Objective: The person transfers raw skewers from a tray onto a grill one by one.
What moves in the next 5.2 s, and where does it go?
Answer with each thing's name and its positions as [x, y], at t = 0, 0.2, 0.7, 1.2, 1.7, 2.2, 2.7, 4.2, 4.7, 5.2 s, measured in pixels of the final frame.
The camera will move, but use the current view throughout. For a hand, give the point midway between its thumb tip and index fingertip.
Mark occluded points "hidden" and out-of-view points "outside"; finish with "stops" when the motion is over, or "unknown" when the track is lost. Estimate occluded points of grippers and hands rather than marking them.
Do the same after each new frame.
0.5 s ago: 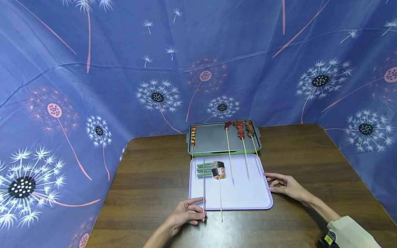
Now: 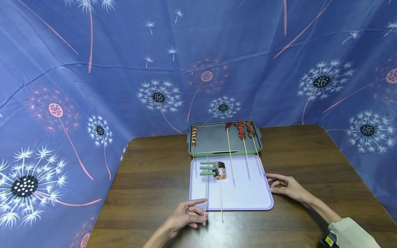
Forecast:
green bean skewer: [208, 173] [208, 172] [207, 165] [205, 154] [204, 140] [204, 136] stops
left hand: [210, 212] [210, 212] [210, 204] [210, 189] [209, 170] [209, 159] [210, 157] [205, 167] [212, 195] [222, 215]

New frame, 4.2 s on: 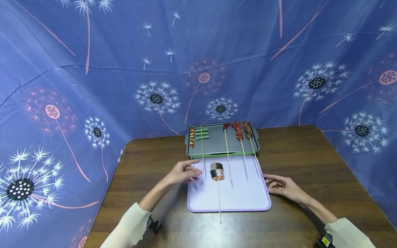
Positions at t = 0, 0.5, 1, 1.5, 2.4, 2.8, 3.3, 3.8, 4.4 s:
fish chunk skewer: [217, 173] [217, 173] [217, 173] [217, 173] [217, 173] [217, 173] [217, 172] [217, 169] [215, 159]
left hand: [203, 168] [210, 196] [220, 215] [225, 215] [224, 210] [224, 209] [223, 212] [221, 211] [219, 197]

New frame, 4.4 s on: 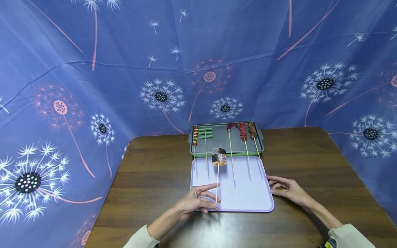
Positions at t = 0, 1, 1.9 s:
fish chunk skewer: [219, 158] [219, 140] [220, 131]
left hand: [222, 197] [225, 167] [226, 154]

